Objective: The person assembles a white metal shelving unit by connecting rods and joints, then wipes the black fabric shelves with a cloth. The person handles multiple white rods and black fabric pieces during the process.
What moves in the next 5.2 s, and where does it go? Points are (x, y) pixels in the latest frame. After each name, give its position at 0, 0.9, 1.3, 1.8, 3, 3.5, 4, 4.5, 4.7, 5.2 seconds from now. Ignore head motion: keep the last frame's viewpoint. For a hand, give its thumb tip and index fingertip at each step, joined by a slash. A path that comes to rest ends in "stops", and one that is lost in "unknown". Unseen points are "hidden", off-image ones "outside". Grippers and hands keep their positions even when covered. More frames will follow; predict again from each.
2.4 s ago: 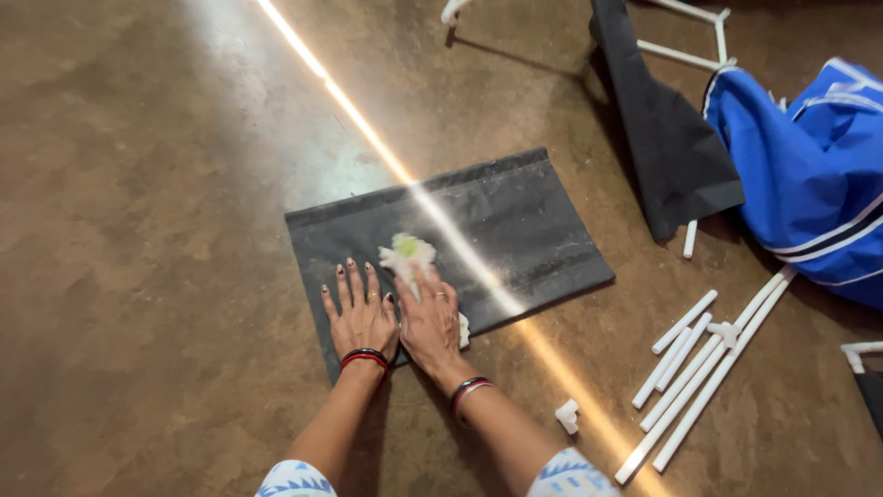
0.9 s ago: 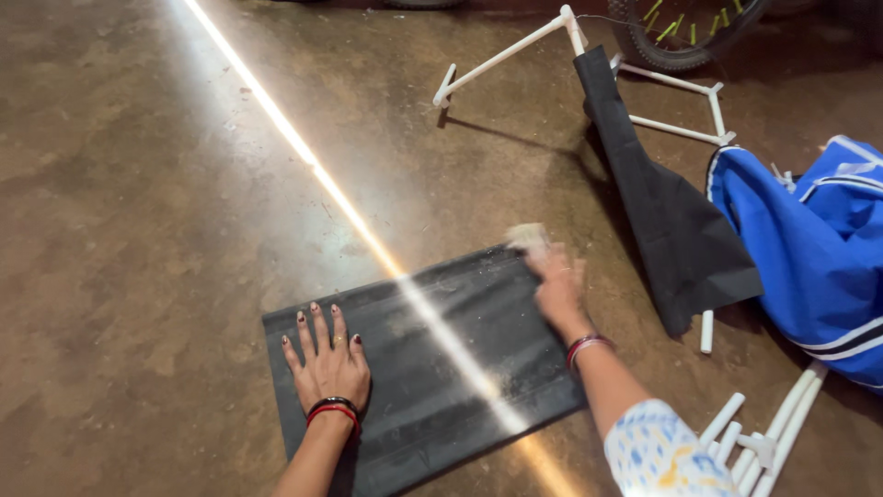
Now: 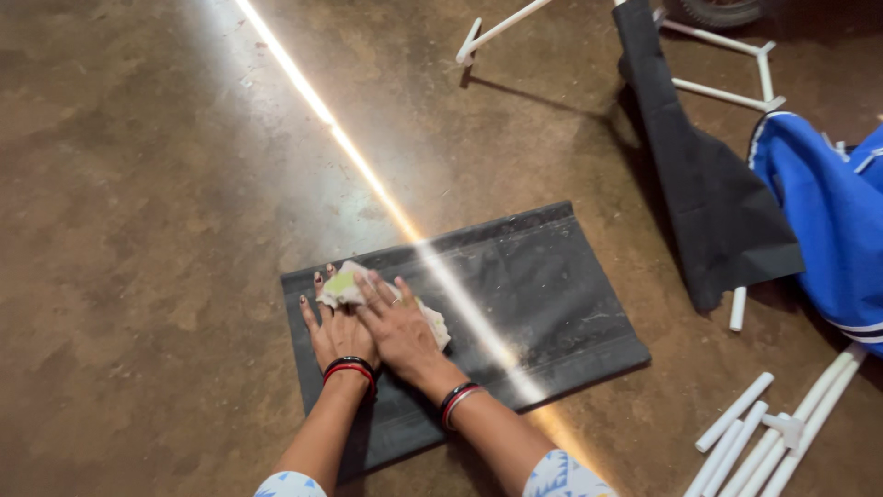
white and green wiping cloth: (362, 293) (598, 259) (428, 346) (495, 317) (477, 360) (383, 315) (253, 302) (291, 305) (291, 273) (296, 283)
left hand: (365, 306)/(348, 275) (364, 311)/(341, 274) (413, 378)/(402, 334) (418, 385)/(395, 345) (483, 405)/(495, 365) (393, 369)/(396, 315) (289, 318)/(279, 289) (328, 270)/(311, 244) (327, 271)/(303, 236) (319, 267)/(310, 243)
right hand: (378, 314)/(362, 294) (600, 299)/(591, 270) (444, 393)/(424, 359) (501, 379)/(494, 333) (498, 345)/(509, 307) (504, 340)/(517, 306) (507, 339)/(518, 306) stops

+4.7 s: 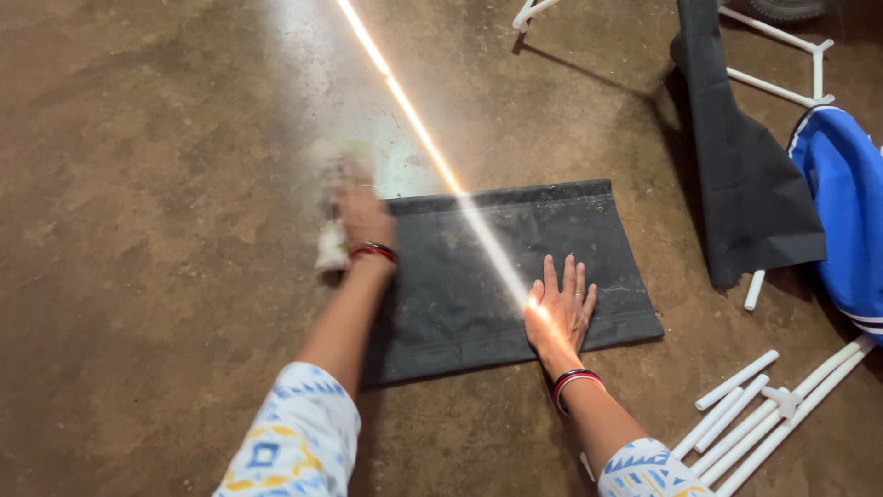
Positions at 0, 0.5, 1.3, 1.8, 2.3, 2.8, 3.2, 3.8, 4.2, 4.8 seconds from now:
black fabric shelf panel: (494, 279) (494, 279) (494, 279) (494, 279) (479, 287) (503, 190) (494, 266) (487, 268) stops
white and green wiping cloth: (338, 200) (342, 211) (467, 322) (606, 229) (550, 214) (637, 216) (611, 328) (440, 308) (600, 225) (621, 208)
left hand: (371, 204)/(353, 167) (363, 200)/(357, 176) (419, 317)/(409, 277) (389, 255)/(394, 234) (374, 228)/(370, 195) (313, 177)/(322, 162) (391, 360)/(396, 342) (410, 315)/(390, 278) (413, 300)/(396, 277) (407, 251)/(390, 232)
right hand: (537, 284)/(550, 257) (540, 284)/(551, 256) (424, 329)/(425, 294) (600, 232)/(619, 207) (536, 228)/(548, 200) (630, 202)/(657, 171) (617, 332)/(617, 294) (455, 342)/(440, 315) (607, 247)/(608, 235) (599, 213)/(610, 182)

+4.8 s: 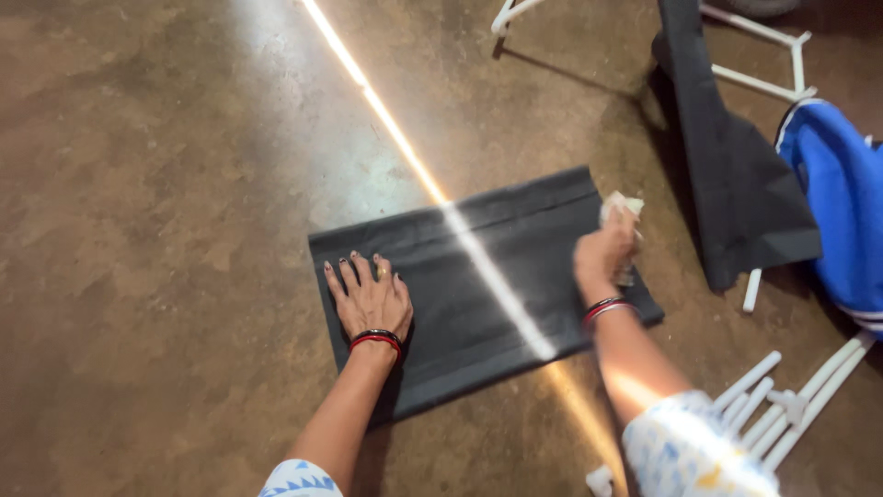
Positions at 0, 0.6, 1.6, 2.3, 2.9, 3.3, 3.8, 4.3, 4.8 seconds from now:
white and green wiping cloth: (620, 218) (639, 168) (461, 296) (263, 254) (257, 254) (473, 299) (418, 313) (390, 271) (670, 368)
long white rod: (808, 421) (808, 421) (808, 421) (808, 421) (808, 421) (808, 421) (808, 421) (808, 421) (784, 447)
left hand: (397, 279)/(378, 258) (404, 254)/(375, 220) (475, 330)/(445, 278) (296, 274)/(290, 252) (276, 260)/(259, 244) (473, 345)/(472, 311) (423, 355)/(408, 314) (395, 304)/(390, 271) (648, 370)/(639, 370)
right hand: (597, 223)/(606, 190) (622, 182)/(616, 146) (519, 283)/(527, 255) (528, 299)/(531, 271) (530, 300)/(532, 273) (530, 306)/(533, 278) (530, 309)/(533, 276) (568, 312)/(563, 286) (787, 417)/(786, 427)

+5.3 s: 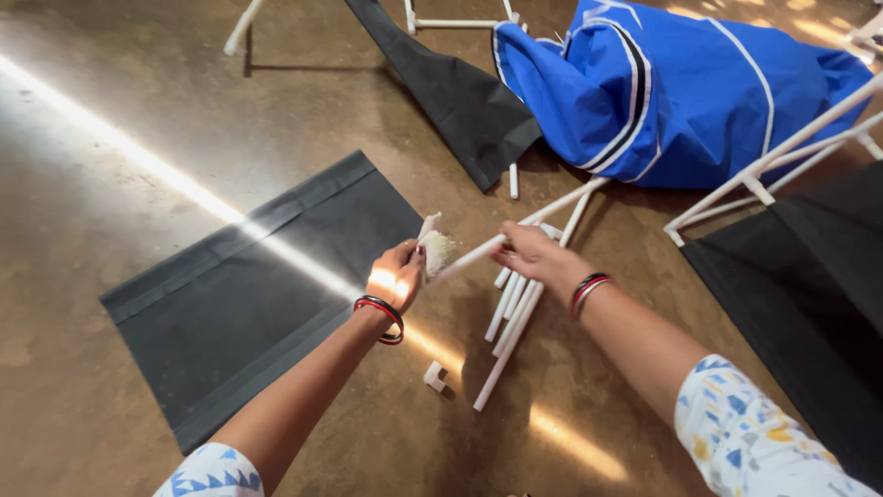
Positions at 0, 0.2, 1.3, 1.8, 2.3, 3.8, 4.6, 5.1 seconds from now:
white and green wiping cloth: (435, 248) (400, 271) (351, 268) (313, 319) (347, 281) (433, 236) (369, 290) (354, 308)
long white rod: (513, 233) (448, 224) (308, 267) (361, 304) (340, 298) (295, 323) (319, 315) (360, 296)
left hand: (420, 247)/(423, 250) (396, 268)/(391, 258) (300, 318)/(278, 336) (313, 341)/(312, 338) (314, 323)/(296, 328) (281, 338)/(271, 342) (293, 327)/(302, 330) (346, 312)/(337, 320)
right hand: (506, 229)/(506, 234) (430, 229)/(428, 236) (360, 271)/(374, 255) (349, 313)/(334, 302) (364, 289)/(356, 282) (436, 254)/(448, 228) (393, 276)/(397, 264) (377, 288)/(374, 282)

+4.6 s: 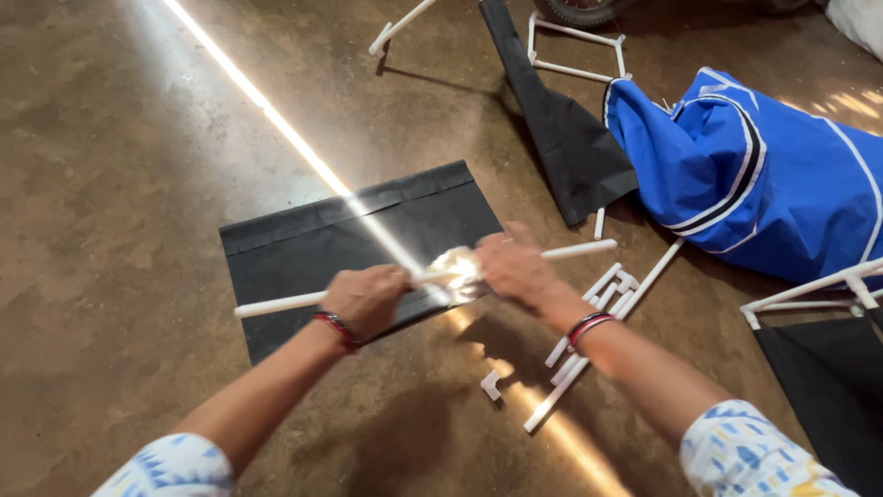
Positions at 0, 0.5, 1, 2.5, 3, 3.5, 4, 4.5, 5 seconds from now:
white and green wiping cloth: (457, 275) (443, 286) (442, 288) (473, 264) (443, 282) (445, 291) (464, 302) (443, 237) (463, 269)
long white rod: (428, 277) (466, 271) (458, 280) (539, 241) (490, 201) (365, 236) (365, 242) (347, 277) (363, 279)
left hand: (397, 283)/(402, 289) (441, 285)/(428, 291) (437, 298)/(430, 285) (398, 293)/(397, 295) (413, 296)/(411, 297) (354, 260)/(354, 251) (379, 256)/(392, 244) (418, 261)/(420, 259) (441, 265)/(440, 263)
right hand: (483, 268)/(487, 259) (468, 274)/(467, 268) (458, 274)/(456, 271) (510, 272)/(496, 249) (459, 278)/(451, 278) (458, 305)/(433, 284) (484, 298)/(470, 284) (473, 250)/(449, 233) (479, 251)/(482, 249)

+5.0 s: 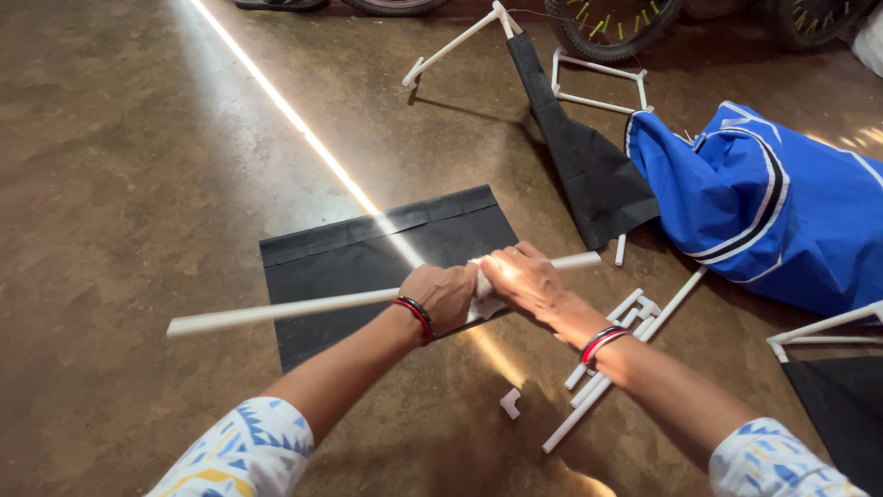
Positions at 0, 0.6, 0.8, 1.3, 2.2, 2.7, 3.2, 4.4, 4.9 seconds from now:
white and green wiping cloth: (481, 290) (472, 296) (526, 272) (509, 278) (464, 290) (462, 289) (465, 295) (488, 301) (484, 330)
long white rod: (386, 295) (379, 314) (448, 289) (513, 275) (532, 268) (372, 345) (405, 330) (503, 294) (565, 261)
left hand: (461, 284)/(461, 283) (461, 303)/(454, 296) (421, 299)/(412, 302) (414, 306)/(412, 306) (427, 305)/(432, 300) (445, 301)/(446, 281) (463, 314)/(451, 306) (465, 309)/(453, 307) (468, 313)/(461, 315)
right hand: (497, 273)/(500, 270) (487, 289)/(482, 284) (544, 276)/(542, 259) (531, 273)/(530, 264) (485, 287)/(485, 283) (476, 282)/(475, 276) (483, 300)/(481, 292) (486, 293)/(497, 292) (471, 291)/(468, 286)

